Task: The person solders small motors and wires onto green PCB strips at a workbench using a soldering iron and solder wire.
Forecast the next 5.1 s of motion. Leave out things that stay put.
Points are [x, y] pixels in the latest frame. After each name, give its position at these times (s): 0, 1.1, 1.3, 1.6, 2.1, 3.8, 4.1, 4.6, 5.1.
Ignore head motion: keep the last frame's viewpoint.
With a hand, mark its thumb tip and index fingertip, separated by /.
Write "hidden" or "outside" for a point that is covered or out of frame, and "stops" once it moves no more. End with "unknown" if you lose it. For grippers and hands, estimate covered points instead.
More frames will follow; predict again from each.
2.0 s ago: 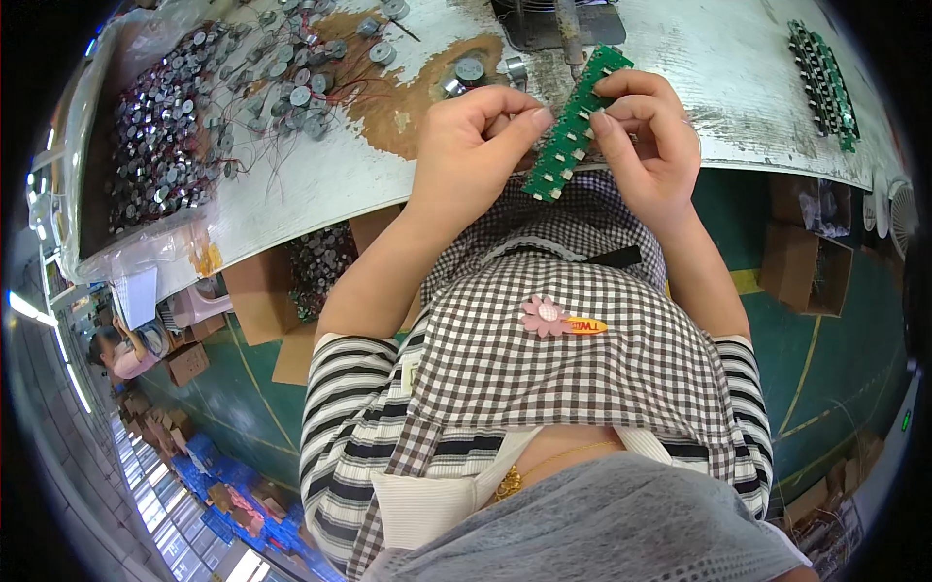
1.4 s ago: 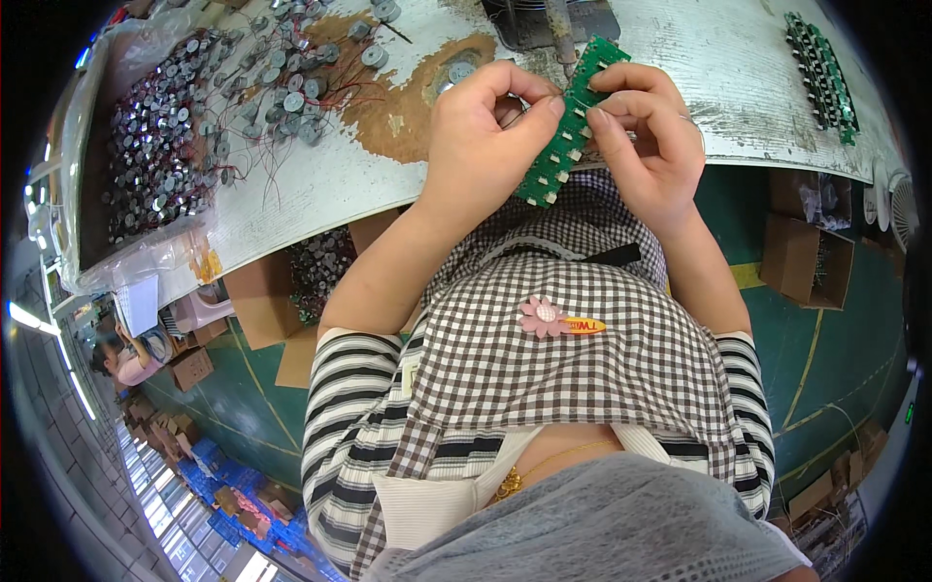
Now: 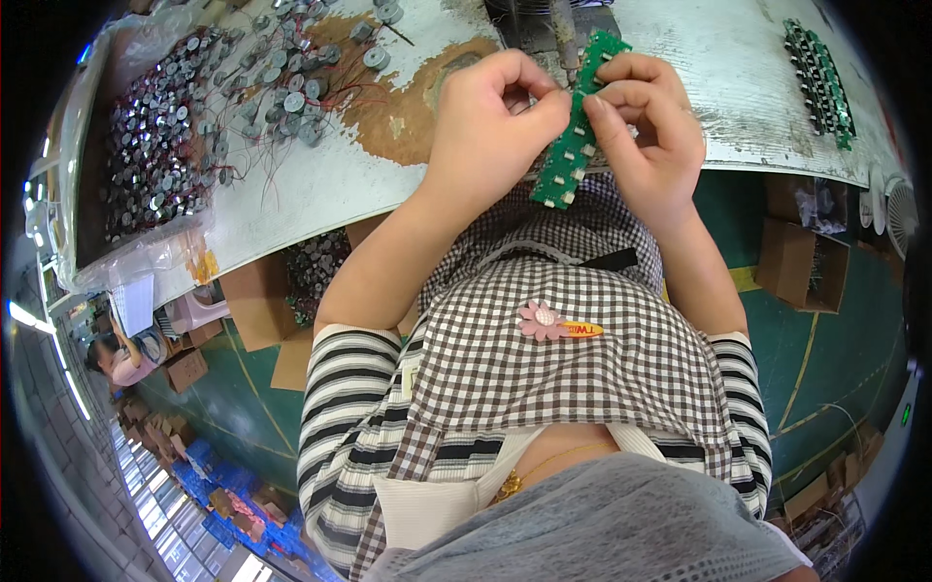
green PCB strip with wired motors: [578, 119] [570, 134] [568, 139] [573, 140] [571, 137] [568, 136] [565, 148] [568, 143] [569, 154]
left hand: [563, 102]/[550, 101] [502, 61]/[487, 41] outside/[347, 6] outside [427, 59]/[422, 61] [560, 95]/[551, 95] [559, 110]/[552, 106] [562, 98]/[554, 98] [478, 37]/[467, 27]
right hand: [591, 107]/[600, 100] [628, 86]/[632, 87] [620, 86]/[623, 91] [618, 85]/[622, 90] [616, 83]/[621, 88] [594, 106]/[599, 100] [594, 114]/[603, 110] [595, 102]/[601, 95] [612, 101]/[615, 99]

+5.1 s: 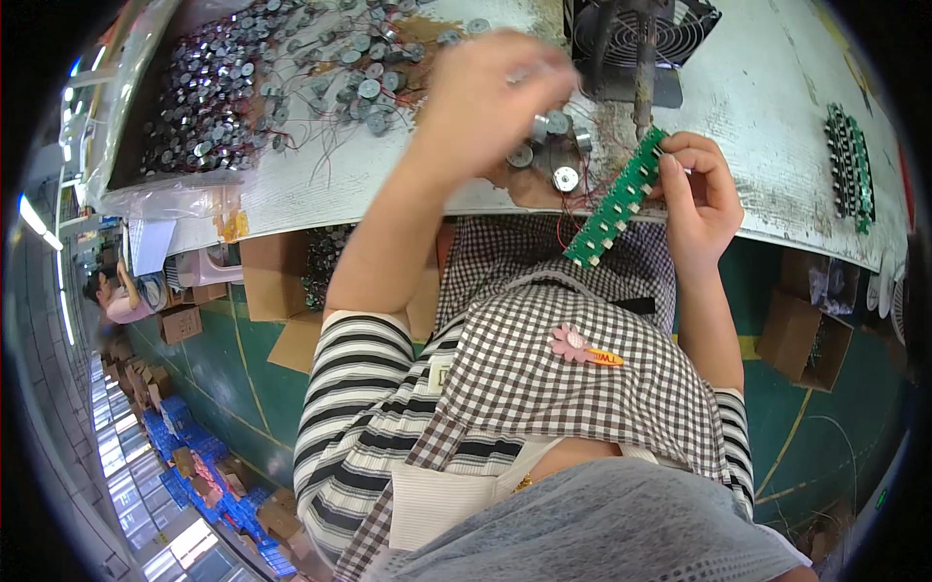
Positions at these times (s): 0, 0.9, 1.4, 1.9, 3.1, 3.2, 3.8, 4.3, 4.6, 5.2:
green PCB strip with wired motors: [619, 199] [618, 198] [615, 201] [607, 207] [611, 208] [611, 207] [610, 211] [620, 207] [556, 172] [550, 155]
left hand: [565, 76]/[555, 63] outside [546, 125]/[545, 127] [614, 161]/[608, 162] [621, 156]/[614, 160] [622, 154]/[614, 158] [625, 161]/[617, 157] [562, 250]/[588, 237] [501, 142]/[515, 132] [501, 116]/[517, 128]
right hand: [666, 159]/[669, 158] [661, 159]/[666, 160] [667, 166]/[673, 166] [642, 184]/[650, 183] [647, 167]/[656, 163] [647, 165]/[656, 162] [645, 172]/[657, 169] [650, 159]/[661, 155] [659, 208]/[673, 198] [569, 139]/[554, 127]

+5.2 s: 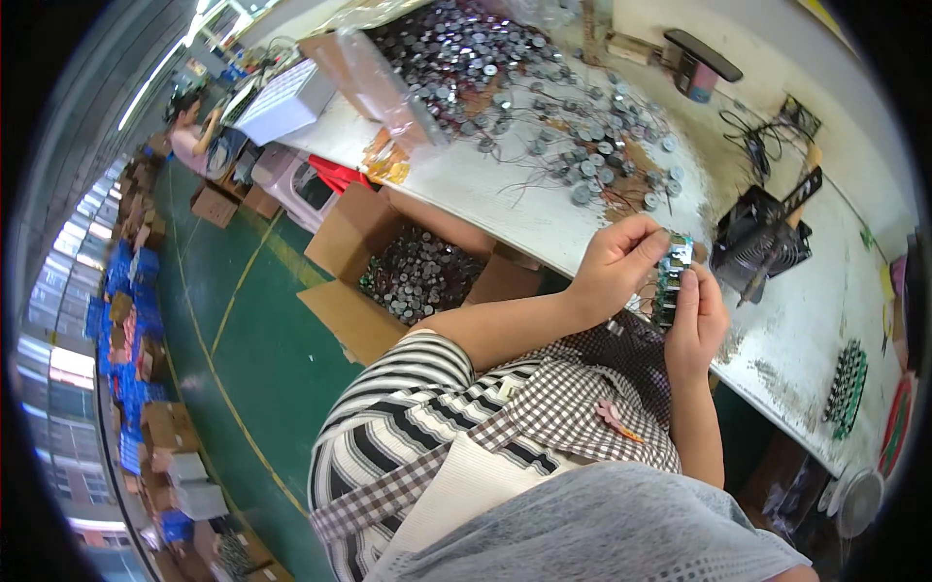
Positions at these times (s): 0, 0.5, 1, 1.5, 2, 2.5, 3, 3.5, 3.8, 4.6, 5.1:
green PCB strip with wired motors: [671, 279] [654, 274] [637, 272] [631, 258] [653, 276] [589, 267] [645, 346] [622, 297] [617, 282] [373, 224] hidden
left hand: [661, 239]/[663, 251] [634, 254]/[641, 261] [622, 263]/[631, 265] [611, 251]/[631, 256] [638, 304]/[650, 305] [585, 272]/[599, 286] [638, 341]/[660, 323] [643, 308]/[648, 312] [642, 282]/[649, 298] [384, 210]/[392, 211] [591, 323]/[590, 308]
right hand: [688, 276]/[680, 265] [658, 290]/[664, 292] [653, 278]/[657, 278] [636, 284]/[640, 287] [663, 284]/[670, 284] [641, 351]/[653, 340] [675, 349]/[673, 345] [690, 322]/[688, 321] [664, 325]/[664, 319] [623, 319]/[615, 296] [615, 319]/[611, 277]

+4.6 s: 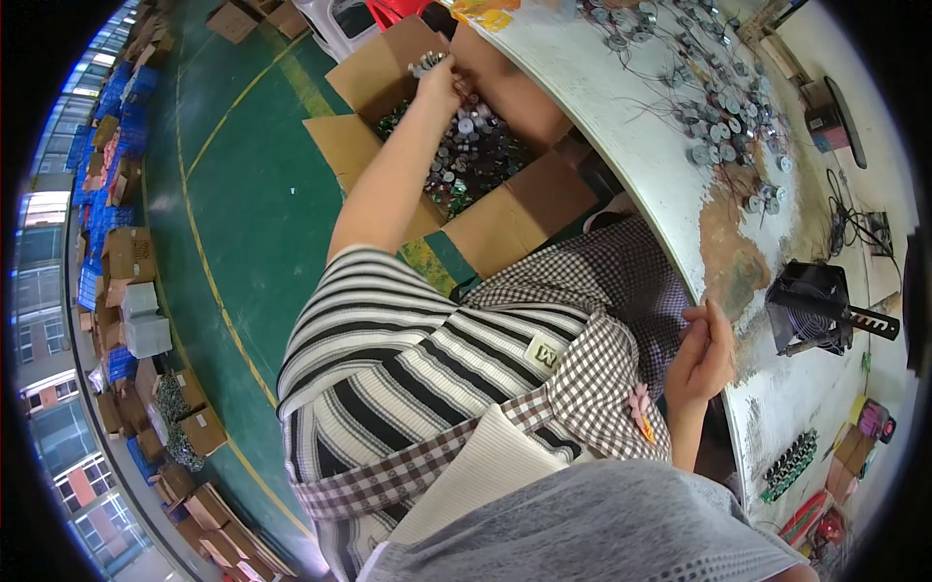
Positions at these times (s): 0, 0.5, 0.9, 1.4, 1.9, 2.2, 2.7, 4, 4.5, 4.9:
green PCB strip: hidden hidden hidden hidden hidden hidden hidden [745, 395] [740, 380] [764, 371]
loose pile of wired motors: [724, 116] [724, 116] [724, 116] [736, 122] [742, 117] [750, 140] [728, 151] [759, 185] stops
left hand: [454, 60]/[463, 64] [673, 306]/[672, 286] [696, 354]/[700, 348] [717, 147]/[720, 113] [720, 114]/[725, 98] [768, 113]/[768, 97] [738, 128]/[755, 137] [737, 389]/[730, 396] [733, 379]/[719, 380] [666, 226]/[697, 240]
right hand: [703, 321]/[710, 298] [687, 309]/[708, 273] [691, 346]/[722, 320] [745, 396]/[745, 397] [756, 381]/[755, 382] [758, 380]/[757, 380] [756, 378]/[760, 382] [705, 402]/[719, 417] [729, 407]/[725, 406] [745, 399]/[744, 397]

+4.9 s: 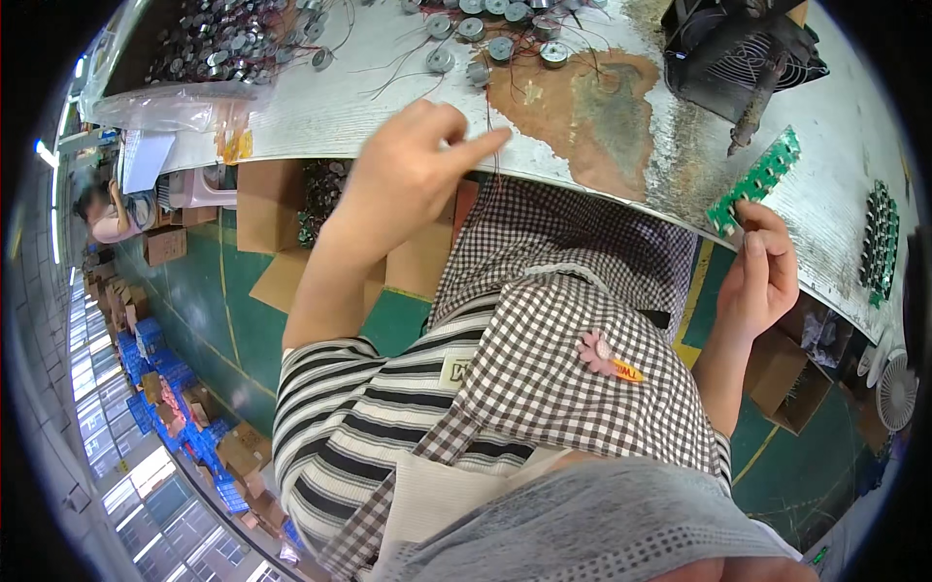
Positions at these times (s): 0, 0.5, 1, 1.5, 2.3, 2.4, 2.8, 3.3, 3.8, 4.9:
green PCB strip: [754, 180] [769, 161] [767, 155] [777, 152] [774, 149] [774, 151] [770, 151] [772, 145] [768, 148] [755, 166]
small silver wired motor: [478, 73] [478, 160] [616, 218] [606, 214] [617, 218] [616, 218] [616, 212] [613, 204] [616, 208] [624, 79]
left hand: [462, 159]/[502, 135] [477, 59]/[495, 37] [674, 151]/[687, 149] [701, 156]/[690, 155] [703, 157]/[693, 157] [699, 159]/[690, 159] [706, 163]/[702, 158] [710, 164]/[704, 157] [705, 174]/[700, 162] outside
right hand: [754, 236]/[751, 234] [753, 213]/[756, 213] [726, 201]/[734, 207] [735, 202]/[744, 209] [727, 198]/[741, 206] [726, 200]/[740, 208] [728, 200]/[740, 208] [730, 193]/[741, 200] [721, 198]/[735, 205] [740, 194]/[744, 199]

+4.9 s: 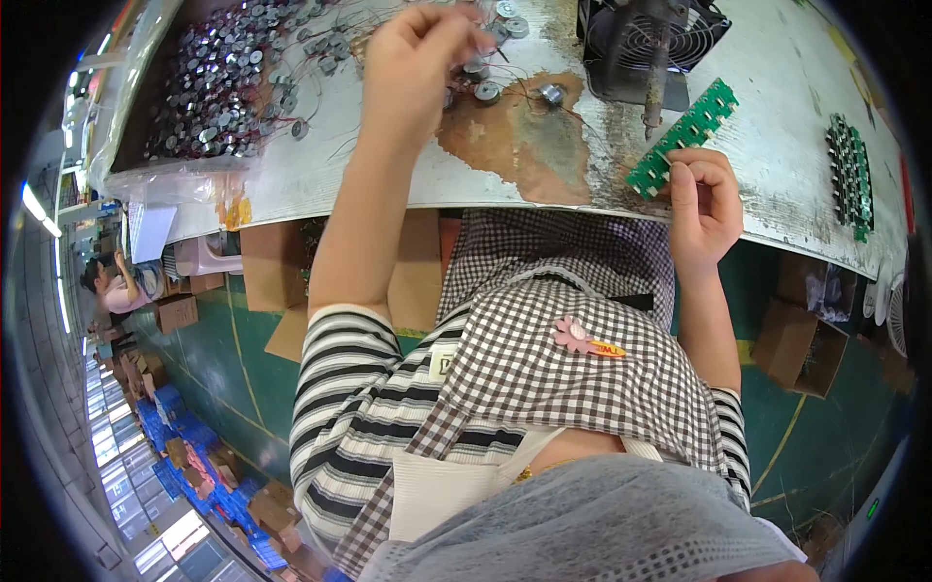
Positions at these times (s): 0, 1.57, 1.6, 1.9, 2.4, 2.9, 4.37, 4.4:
small silver wired motor: [466, 76] [587, 164] [587, 165] [588, 155] [598, 160] [517, 97] hidden hidden
left hand: [479, 34]/[481, 31] [628, 163]/[620, 156] [628, 163]/[621, 157] [629, 155]/[619, 151] [631, 152]/[623, 148] [499, 12]/outside [568, 127]/[570, 129] [577, 137]/[576, 138]
right hand: [675, 169]/[681, 173] [658, 175]/[669, 176] [657, 176]/[669, 177] [658, 176]/[668, 179] [657, 171]/[669, 172] [690, 162]/[690, 165] [665, 167]/[673, 170] [665, 169]/[673, 173]

